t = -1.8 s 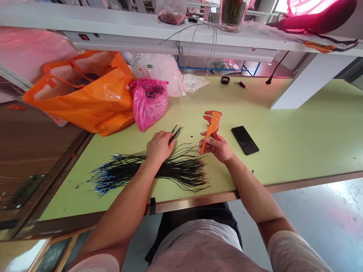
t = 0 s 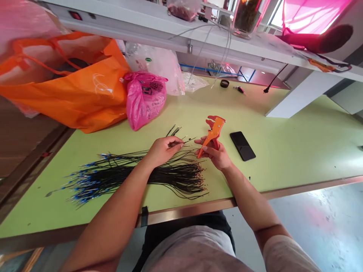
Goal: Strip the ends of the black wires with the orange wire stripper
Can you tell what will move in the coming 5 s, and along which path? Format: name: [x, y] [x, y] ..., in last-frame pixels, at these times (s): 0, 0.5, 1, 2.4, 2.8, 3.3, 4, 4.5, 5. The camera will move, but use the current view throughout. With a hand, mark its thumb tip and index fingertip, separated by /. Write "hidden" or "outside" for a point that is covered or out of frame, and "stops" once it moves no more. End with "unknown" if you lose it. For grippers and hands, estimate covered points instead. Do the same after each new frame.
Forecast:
orange wire stripper: [213, 132] [215, 133] [213, 133] [198, 145] [197, 146] [197, 146] [197, 146] [209, 137] [203, 141]
black wire: [182, 144] [187, 149] [189, 149] [177, 138] [177, 138] [178, 138] [178, 138] [174, 135] [180, 140]
left hand: [185, 145]/[183, 146] [189, 150]/[187, 151] [191, 149]/[190, 150] [179, 138]/[178, 138] [180, 139]/[179, 138] [180, 139]/[179, 138] [181, 139]/[179, 140] [177, 134]/[180, 131] [184, 138]/[181, 138]
right hand: [203, 148]/[204, 140] [202, 146]/[205, 139] [200, 147]/[202, 141] [196, 163]/[192, 157] [193, 165]/[191, 159] [191, 162]/[193, 161] [189, 161]/[197, 164] [205, 151]/[201, 147] [199, 158]/[196, 152]

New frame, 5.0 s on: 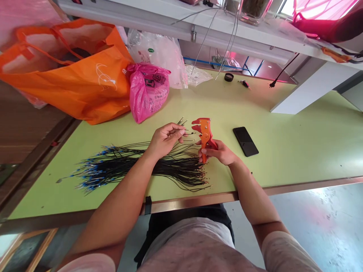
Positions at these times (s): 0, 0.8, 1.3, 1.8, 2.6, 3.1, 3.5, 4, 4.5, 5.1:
orange wire stripper: [205, 135] [206, 136] [212, 130] [204, 137] [202, 139] [201, 139] [202, 139] [208, 133] [225, 124] [221, 125]
black wire: [183, 133] [182, 132] [183, 134] [183, 134] [183, 132] [183, 132] [182, 131] [182, 130] [193, 149] hidden
left hand: [187, 131]/[184, 131] [185, 131]/[184, 129] [188, 133]/[186, 130] [188, 133]/[186, 132] [187, 132]/[184, 133] [186, 131]/[183, 132] [186, 130]/[183, 131] [185, 128]/[181, 130] [197, 155]/[195, 159] [186, 136]/[188, 134]
right hand: [201, 151]/[199, 145] [201, 151]/[199, 145] [205, 145]/[204, 139] [202, 153]/[199, 147] [200, 158]/[195, 152] [196, 154]/[197, 154] [194, 152]/[200, 157] [203, 146]/[200, 143] [218, 133]/[215, 129] [215, 134]/[212, 130]

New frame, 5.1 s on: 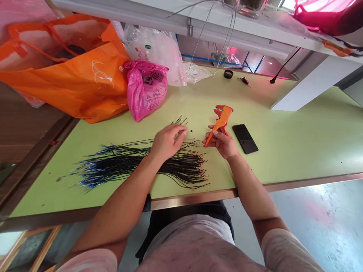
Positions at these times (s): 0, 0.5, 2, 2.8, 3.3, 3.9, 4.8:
orange wire stripper: [220, 122] [219, 123] [216, 124] [202, 136] [199, 138] stops
left hand: [185, 133]/[187, 132] [175, 137]/[174, 139] [179, 132]/[178, 133] [182, 130]/[179, 133] [182, 129]/[181, 131] [184, 131]/[181, 132] [182, 132]/[178, 133]
right hand: [213, 132]/[210, 128] [211, 133]/[209, 128] [208, 136]/[206, 132] [201, 150]/[195, 147] [197, 153]/[192, 150] [195, 154]/[192, 152] [191, 154]/[193, 154]

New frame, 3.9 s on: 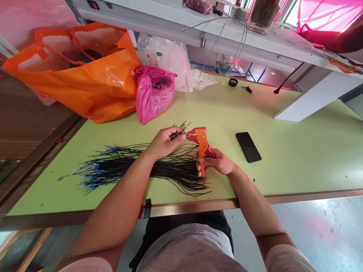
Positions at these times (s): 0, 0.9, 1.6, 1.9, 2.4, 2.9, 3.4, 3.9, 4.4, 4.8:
orange wire stripper: [202, 145] [202, 145] [205, 142] [220, 132] [209, 140] [205, 143] [204, 144] [203, 144] [206, 141] [213, 136]
left hand: [189, 136]/[186, 137] [188, 137]/[183, 138] [190, 135]/[185, 137] [185, 128]/[188, 132] [190, 134]/[188, 134] [190, 137]/[187, 137] [189, 137]/[188, 137] [187, 139]/[184, 139] [189, 137]/[184, 138] [188, 133]/[188, 133]
right hand: [199, 160]/[196, 158] [196, 160]/[197, 161] [196, 156]/[202, 158] [214, 144]/[209, 141] [205, 155]/[201, 151] [202, 160]/[198, 155] [201, 162]/[197, 157] [198, 161]/[199, 160] [198, 155]/[207, 159] [209, 148]/[203, 146]

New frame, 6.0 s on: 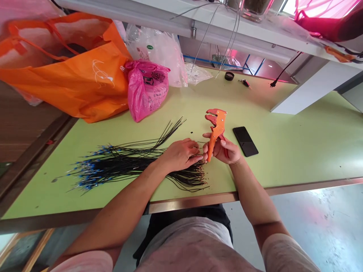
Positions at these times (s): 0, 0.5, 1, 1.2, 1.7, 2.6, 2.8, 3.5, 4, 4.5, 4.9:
left hand: [202, 155]/[201, 157] [166, 136]/[167, 136] [168, 135]/[168, 134] [168, 135]/[168, 136] [164, 135]/[168, 133] [169, 135]/[168, 136] [174, 135]/[174, 135] [181, 131]/[181, 129] [179, 132]/[178, 130] [178, 133]/[176, 133] [179, 136]/[178, 135]
right hand: [221, 142]/[205, 137] [220, 137]/[208, 130] [214, 139]/[205, 133] [213, 140]/[205, 133] [212, 141]/[204, 133] [212, 139]/[206, 132] [212, 137]/[208, 131] [211, 136]/[209, 130] [209, 137]/[208, 131] [209, 137]/[208, 131] [208, 142]/[204, 136]

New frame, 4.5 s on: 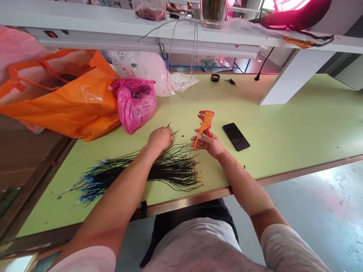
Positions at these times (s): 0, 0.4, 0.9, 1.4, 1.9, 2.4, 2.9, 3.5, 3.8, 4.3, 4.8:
orange wire stripper: [205, 125] [199, 129] [189, 137] [185, 141] [184, 143] [184, 143] [184, 141] [185, 140] [187, 140] [193, 134] [186, 142]
black wire: [172, 134] [168, 139] [164, 137] [165, 138] [165, 138] [164, 138] [164, 138] [158, 136] [158, 138] [163, 139] [167, 141]
left hand: [170, 138]/[169, 138] [169, 140]/[168, 139] [166, 137]/[163, 141] [167, 137]/[165, 140] [167, 138]/[166, 141] [168, 138]/[166, 141] [167, 138]/[165, 141] [160, 130]/[161, 135] [159, 129]/[162, 132] [166, 134]/[166, 135] [168, 140]/[168, 145]
right hand: [197, 136]/[197, 131] [194, 142]/[192, 136] [188, 152]/[185, 149] [186, 158]/[182, 155] [183, 159]/[181, 157] [181, 157]/[184, 158] [178, 157]/[188, 159] [189, 156]/[181, 153] [192, 159]/[181, 154] [194, 151]/[184, 147] [187, 160]/[182, 155]

